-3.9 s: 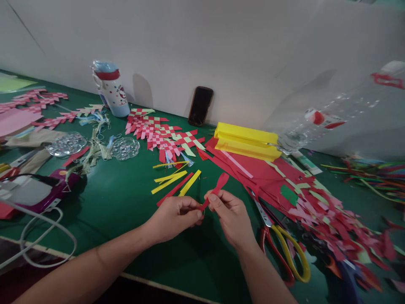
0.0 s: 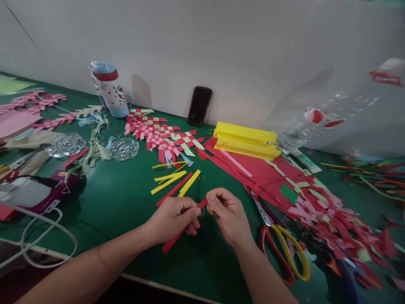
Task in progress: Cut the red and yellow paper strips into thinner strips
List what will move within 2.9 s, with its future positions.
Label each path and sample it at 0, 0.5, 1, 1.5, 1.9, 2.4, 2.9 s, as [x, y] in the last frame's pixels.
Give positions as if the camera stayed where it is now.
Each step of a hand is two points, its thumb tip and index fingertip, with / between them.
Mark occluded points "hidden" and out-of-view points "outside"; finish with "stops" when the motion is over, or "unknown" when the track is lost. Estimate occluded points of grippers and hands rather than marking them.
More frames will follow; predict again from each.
red paper strip: [187, 224] [200, 211] [195, 184] stops
red paper strip: hidden hidden hidden [240, 175] [225, 176] [199, 193] [194, 216]
left hand: [205, 209]/[197, 222] [199, 209]/[200, 213] [194, 210]/[198, 213] [198, 218]/[202, 223] [195, 215]/[197, 186] [195, 212]/[208, 196] [198, 207]/[204, 212]
right hand: [209, 194]/[209, 200] [219, 185]/[216, 190] [213, 176]/[211, 172] [257, 185]/[260, 191] [224, 192]/[226, 199] [199, 227]/[203, 232] [209, 209]/[205, 203]

